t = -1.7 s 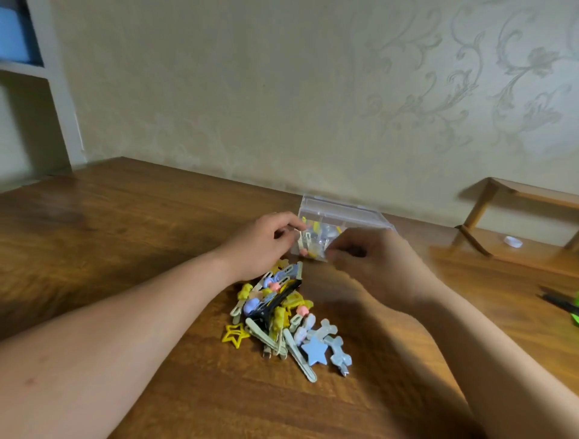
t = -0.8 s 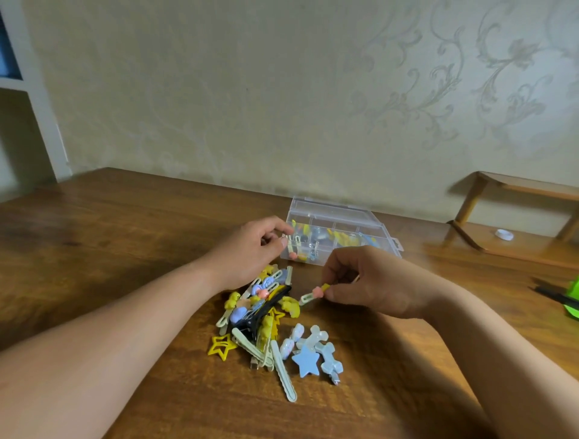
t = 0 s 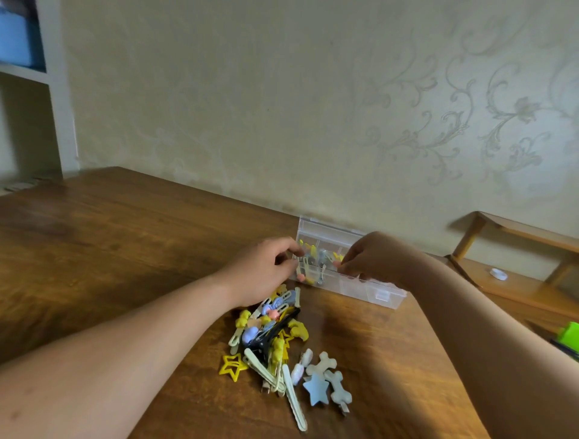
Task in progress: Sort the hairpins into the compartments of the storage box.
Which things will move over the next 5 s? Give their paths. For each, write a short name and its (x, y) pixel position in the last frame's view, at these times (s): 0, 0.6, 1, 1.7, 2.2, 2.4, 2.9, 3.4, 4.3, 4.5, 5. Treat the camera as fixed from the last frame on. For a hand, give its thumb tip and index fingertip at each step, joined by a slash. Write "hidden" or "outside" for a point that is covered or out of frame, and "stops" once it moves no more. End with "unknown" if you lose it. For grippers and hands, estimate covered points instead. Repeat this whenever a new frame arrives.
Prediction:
cream hair clip with pink flower: (338, 260) (311, 273) stops
pearly white bow hair clip: (301, 366) (301, 366) (301, 366) (301, 366) (307, 341) (334, 268) hidden hidden hidden hidden hidden
white bone-shaped hair clip: (321, 366) (321, 366) (321, 366) (321, 366) (321, 366) (321, 366) (321, 366) (321, 366) (320, 342) (329, 337) hidden
right hand: (339, 269)/(346, 274) (322, 266)/(341, 273) (305, 258)/(317, 268) (316, 334)/(311, 328) (322, 333)/(318, 332) (348, 275)/(348, 278) (340, 273)/(348, 276) (349, 247)/(358, 265) (329, 342)/(326, 337) (335, 344)/(324, 329) (342, 258)/(343, 259)

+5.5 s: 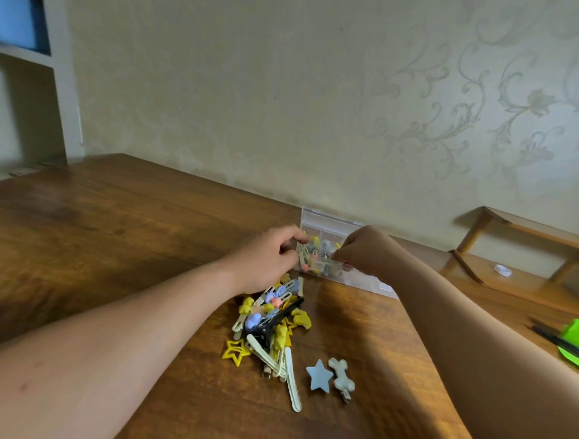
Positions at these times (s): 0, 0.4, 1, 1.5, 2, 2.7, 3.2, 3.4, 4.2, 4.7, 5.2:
pale blue bone-shaped hair clip: (342, 377) (342, 377) (342, 377) (328, 334) hidden hidden hidden hidden hidden hidden hidden
chunky yellow hair clip: (301, 319) (301, 319) (301, 319) (301, 319) (301, 319) (301, 319) (301, 319) (301, 319) (301, 319) (310, 313) (362, 244)
left hand: (298, 250)/(311, 239) (297, 251)/(311, 241) (294, 250)/(308, 239) (294, 251)/(310, 240) (295, 249)/(310, 241) (296, 251)/(311, 241) (302, 254)/(314, 254) (303, 253)/(313, 254) (292, 237)/(301, 234) (305, 253)/(318, 241) (305, 250)/(315, 235)
right hand: (337, 259)/(345, 266) (350, 238)/(352, 246) (351, 374)/(320, 351) (338, 339)/(340, 335) (361, 252)/(367, 260) (352, 265)/(358, 273) (355, 253)/(359, 272) (355, 249)/(361, 274) (310, 259)/(323, 280) (309, 319)/(317, 316) (361, 238)/(363, 241)

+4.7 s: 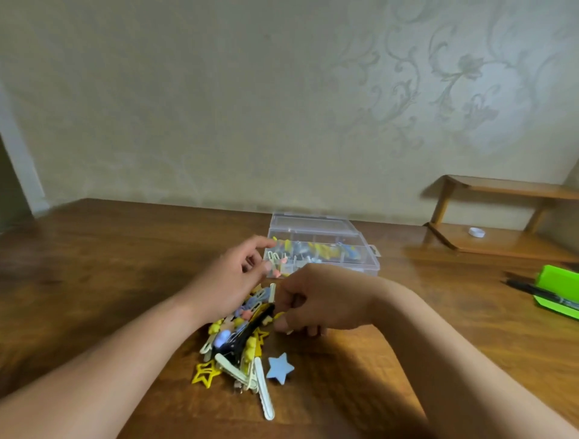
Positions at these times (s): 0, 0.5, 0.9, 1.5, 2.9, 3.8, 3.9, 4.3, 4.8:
chunky yellow hair clip: (280, 318) (332, 237) (332, 250) stops
slim cream hair clip: (271, 292) (271, 292) (271, 292) (278, 300) hidden (319, 245) stops
small blue hair clip: hidden hidden hidden (265, 295) (265, 295) (265, 295) (265, 295) (269, 296) (332, 220)
left hand: (269, 259)/(280, 245) (268, 257)/(277, 240) (266, 258)/(275, 241) (261, 254)/(268, 241) stops
right hand: (278, 324)/(287, 320) (329, 232)/(332, 235) (328, 224)/(322, 230) (287, 290)/(272, 287) (322, 243)/(338, 244) (278, 289)/(263, 276) (275, 288)/(259, 278) (272, 297)/(263, 293) (334, 223)/(331, 231)

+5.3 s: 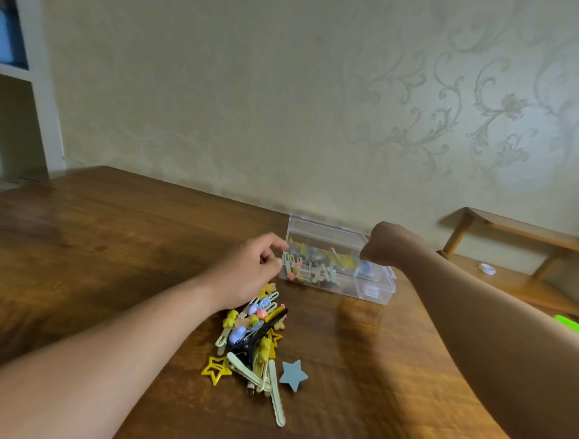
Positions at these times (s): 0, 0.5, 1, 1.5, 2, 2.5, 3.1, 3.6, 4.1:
light blue star hair clip: (293, 374) (293, 374) (292, 368) (344, 233) hidden hidden (329, 262) stops
cream hair clip with yellow ornament: (263, 354) (263, 354) (263, 354) (263, 354) (263, 354) (263, 354) (263, 354) (268, 361) (275, 369)
right hand: (370, 256)/(377, 257) (299, 275)/(301, 283) (296, 375)/(292, 358) (345, 235)/(348, 235) (327, 247)/(328, 248) (309, 263)/(304, 268) (280, 325)/(273, 317) (283, 356)/(268, 340) (292, 362)/(273, 352)

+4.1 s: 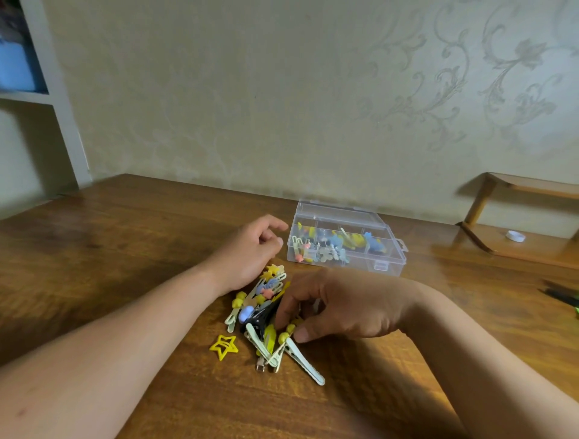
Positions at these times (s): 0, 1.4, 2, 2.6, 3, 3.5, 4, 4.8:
cream hair clip with yellow ornament: (283, 344) (312, 301) (322, 287) (321, 287) (318, 290) (314, 294) (355, 225) (354, 239)
long cream alligator hair clip: (258, 343) (295, 309) (303, 281) (306, 282) (302, 279) (291, 278) (284, 296) (284, 296)
large black hair clip: (261, 319) (290, 295) stops
left hand: (279, 237)/(287, 226) (281, 238)/(289, 227) (288, 230)/(298, 235) (301, 269)/(303, 275) (299, 262)/(305, 270) (294, 260)/(295, 268) (288, 246)/(292, 257) (276, 238)/(282, 248)
right hand: (297, 335)/(280, 327) (320, 288)/(306, 287) (336, 285)/(334, 274) (336, 283)/(322, 277) (331, 288)/(312, 283) (324, 282)/(315, 290) (362, 229)/(359, 228) (350, 244)/(371, 253)

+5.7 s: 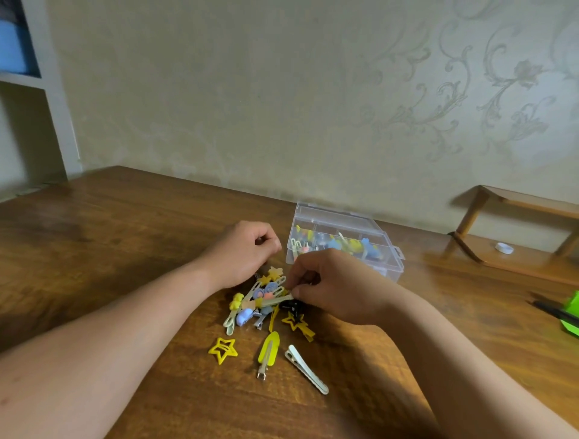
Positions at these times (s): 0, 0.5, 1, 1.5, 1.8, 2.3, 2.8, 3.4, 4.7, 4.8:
long cream alligator hair clip: (279, 300) (383, 231) hidden hidden hidden hidden hidden hidden hidden hidden
long white alligator hair clip: (307, 370) (307, 370) (307, 370) (307, 370) (307, 370) (307, 373) (360, 230) hidden hidden hidden
right hand: (296, 286)/(285, 285) (385, 235)/(381, 224) (376, 256)/(369, 253) (363, 242)/(372, 267) (355, 230)/(356, 250) (285, 364)/(302, 353) (361, 233)/(363, 240) (345, 247)/(353, 252) (290, 331)/(309, 315) (293, 343)/(300, 322)

